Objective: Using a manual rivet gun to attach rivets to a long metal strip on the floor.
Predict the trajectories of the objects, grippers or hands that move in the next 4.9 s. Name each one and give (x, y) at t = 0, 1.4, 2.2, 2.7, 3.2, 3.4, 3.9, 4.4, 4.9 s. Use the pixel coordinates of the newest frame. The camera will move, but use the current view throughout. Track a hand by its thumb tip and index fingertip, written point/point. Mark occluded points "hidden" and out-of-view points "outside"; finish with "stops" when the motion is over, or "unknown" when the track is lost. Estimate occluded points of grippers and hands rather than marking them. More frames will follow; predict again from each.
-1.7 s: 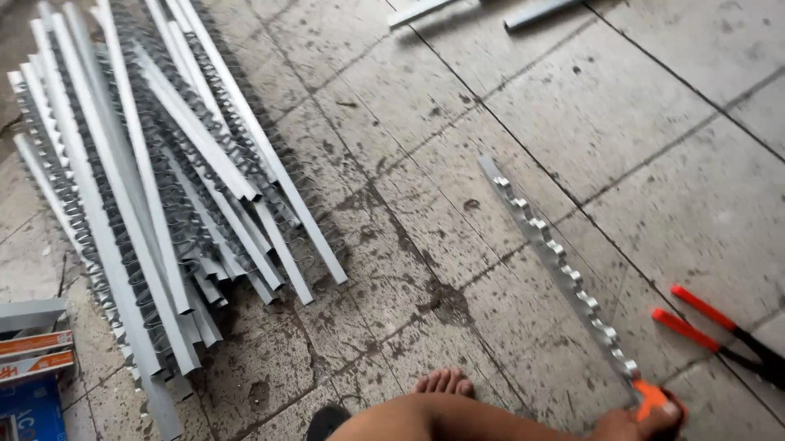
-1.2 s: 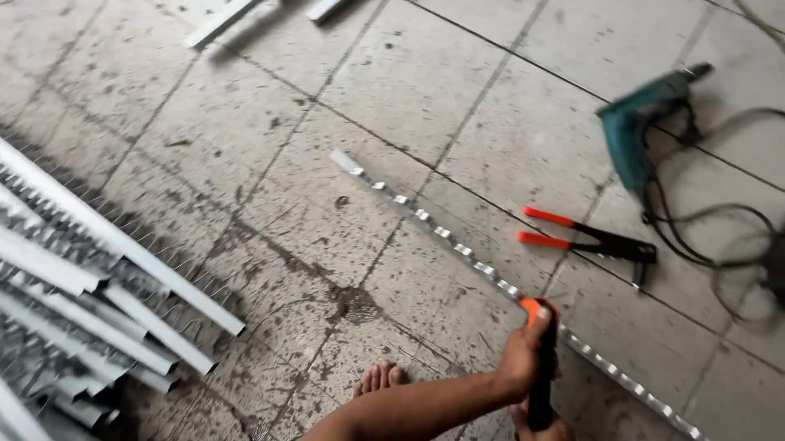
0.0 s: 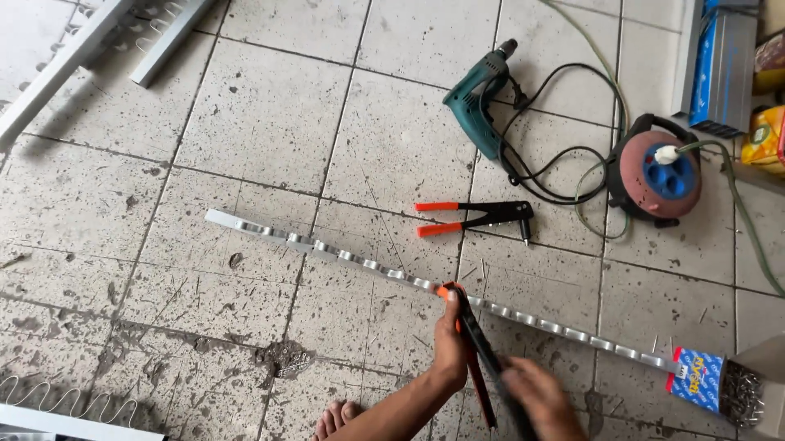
orange and black rivet gun: (473, 343) (547, 325) (523, 337) (547, 431) (522, 394) (517, 384) (519, 390) (517, 397) (504, 388)
left hand: (450, 295)/(462, 321) (452, 308)/(484, 329) (536, 354)/(564, 317) (552, 440)/(550, 415) (528, 398)/(531, 368) (525, 393)/(524, 359) (529, 399)/(528, 361) (528, 405)/(528, 369) (515, 391)/(518, 360)
right hand: (512, 376)/(504, 363) (541, 370)/(552, 388) outside/(594, 394) unknown

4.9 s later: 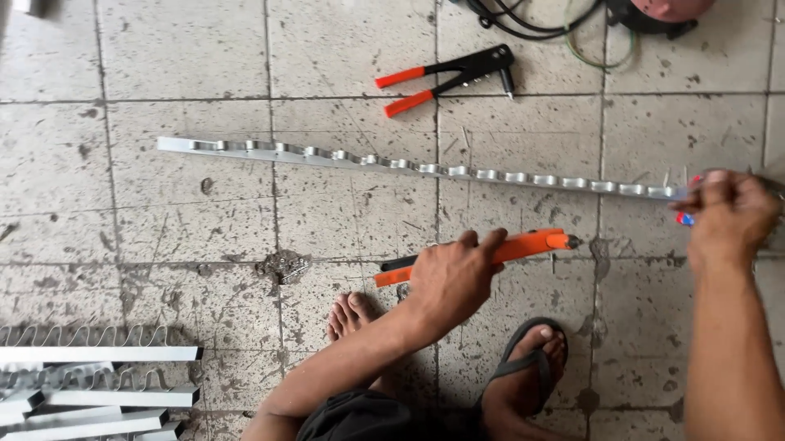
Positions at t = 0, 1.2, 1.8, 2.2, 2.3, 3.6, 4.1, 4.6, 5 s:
orange and black rivet gun: (485, 255) (476, 260) (514, 274) (526, 269) (545, 259) (517, 230) (476, 217) (476, 214) (462, 219)
long metal strip with wavy band: (423, 169) (423, 169) (423, 169) (423, 169) (423, 169) (450, 175) (452, 172) (447, 172) (441, 170)
small silver rivet: hidden (568, 241) (621, 267) (578, 203) (561, 166) hidden hidden hidden hidden
left hand: (496, 257)/(499, 226) (488, 266)/(505, 238) (520, 295)/(530, 250) (556, 287)/(535, 265) (560, 270)/(551, 236) (431, 188)/(428, 175) (420, 179)/(420, 179) stops
right hand: (715, 177)/(714, 176) (575, 240)/(584, 229) (480, 269)/(466, 233) (503, 256)/(500, 233) (509, 252)/(502, 241) (508, 242)/(525, 256) (472, 228)/(488, 233) (474, 220)/(488, 211) (469, 234)/(480, 218)

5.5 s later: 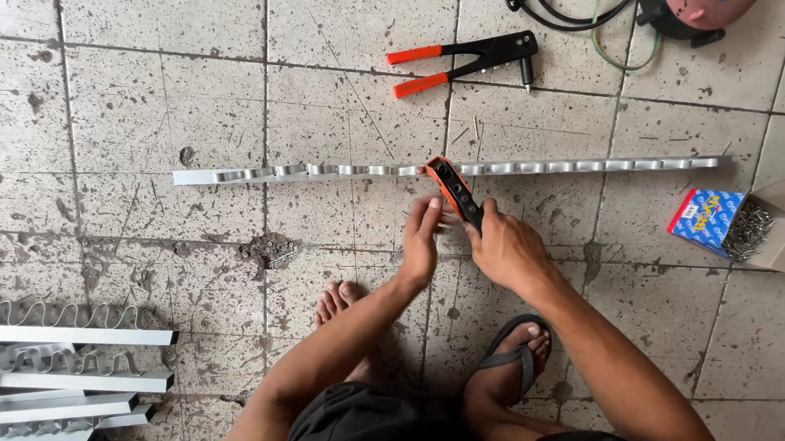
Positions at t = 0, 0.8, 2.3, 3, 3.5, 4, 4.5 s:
orange and black rivet gun: (466, 208) (461, 212) (476, 219) (484, 229) (473, 216) (489, 224) (476, 220)
left hand: (437, 199)/(445, 195) (438, 170)/(464, 194) (464, 170)/(483, 188) (450, 171)/(475, 192) (450, 170)/(478, 201) (451, 164)/(478, 185) (452, 174)/(474, 200)
right hand: (472, 232)/(485, 218) (469, 260)/(476, 270) (467, 272)/(477, 274) (515, 255)/(519, 234) (468, 258)/(481, 269) (520, 250)/(514, 239) (472, 282)/(481, 282)

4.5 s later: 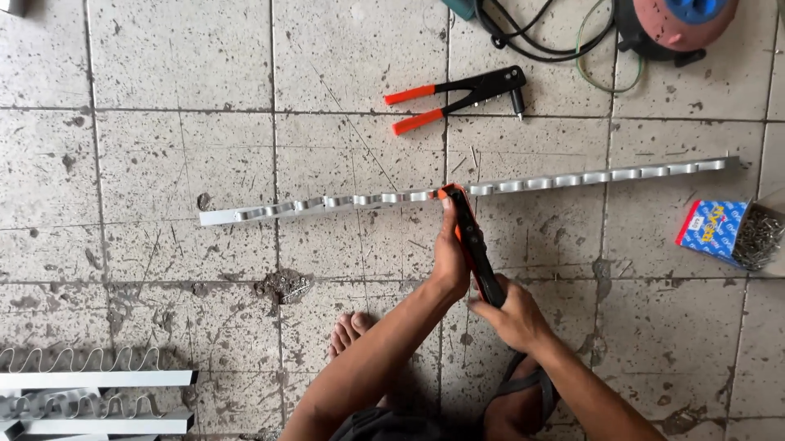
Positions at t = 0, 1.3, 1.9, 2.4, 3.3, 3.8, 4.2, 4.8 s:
orange and black rivet gun: (473, 245) (470, 242) (470, 237) (471, 236) (593, 175) (496, 252) (498, 278) (476, 300)
left hand: (447, 202)/(470, 226) (446, 198)/(473, 224) (428, 206)/(407, 181) (400, 198)/(394, 198) (456, 250)/(445, 225) (492, 239)/(520, 262) (511, 293)/(501, 302) (492, 293)/(503, 266)
right hand: (473, 305)/(483, 305) (469, 284)/(479, 294) (467, 278)/(488, 292) (469, 279)/(487, 290) (637, 209)/(674, 158) (546, 339)/(525, 290) outside/(784, 238) (778, 259)/(768, 251)

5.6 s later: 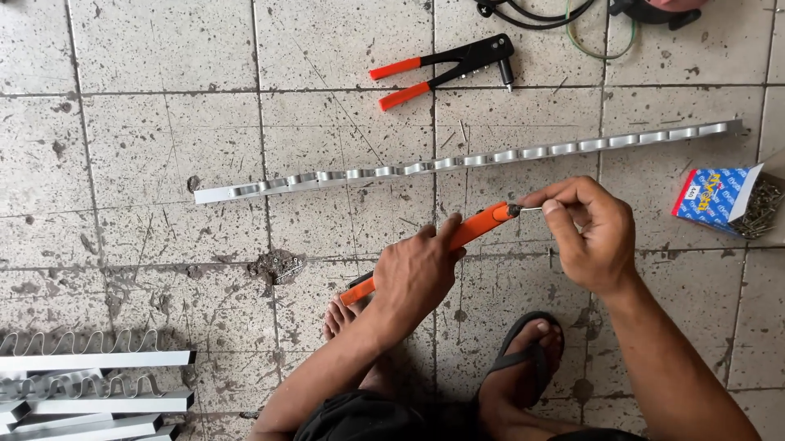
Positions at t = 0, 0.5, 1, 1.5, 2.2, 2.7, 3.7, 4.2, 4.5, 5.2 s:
orange and black rivet gun: (435, 249) (435, 251) (503, 255) (495, 233) (453, 205) (450, 201) (444, 209) (436, 211) (444, 220) (435, 211)
long metal strip with wavy band: (469, 162) (469, 162) (469, 162) (460, 154) (458, 158) (454, 160) (442, 160) stops
small silver rivet: (531, 209) (526, 207) (607, 236) hidden hidden hidden hidden hidden hidden hidden
left hand: (457, 251)/(456, 218) (453, 249)/(454, 218) (500, 273)/(506, 238) (392, 179)/(388, 147) (392, 171)/(391, 164) (390, 169)/(389, 168) (410, 168)/(444, 182) (400, 171)/(436, 194) (392, 171)/(427, 190) (399, 168)/(433, 191)
right hand: (546, 204)/(548, 221) (485, 263)/(525, 235) (489, 215)/(478, 209) (476, 251)/(492, 262) (448, 214)/(465, 212) (446, 213)/(464, 205) (448, 232)/(459, 199) (448, 258)/(457, 262) (491, 233)/(493, 260) (450, 267)/(470, 270)

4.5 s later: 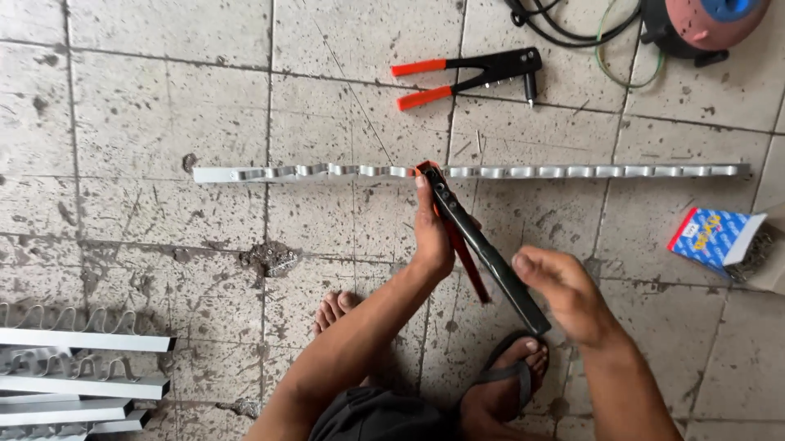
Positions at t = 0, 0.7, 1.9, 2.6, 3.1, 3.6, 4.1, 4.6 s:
orange and black rivet gun: (464, 235) (452, 223) (459, 223) (464, 234) (448, 227) (458, 228) (455, 223) (456, 214)
left hand: (415, 177)/(448, 200) (421, 175)/(453, 202) (431, 178)/(455, 205) (423, 177)/(457, 202) (416, 180)/(451, 206) (428, 186)/(454, 210) (397, 177)/(383, 140) (394, 169)/(388, 166)
right hand: (524, 261)/(521, 288) (460, 282)/(480, 285) (447, 284)/(462, 287) (531, 252)/(501, 268) (450, 272)/(457, 285) (458, 281)/(456, 268) (449, 270)/(458, 278) (454, 255)/(470, 278)

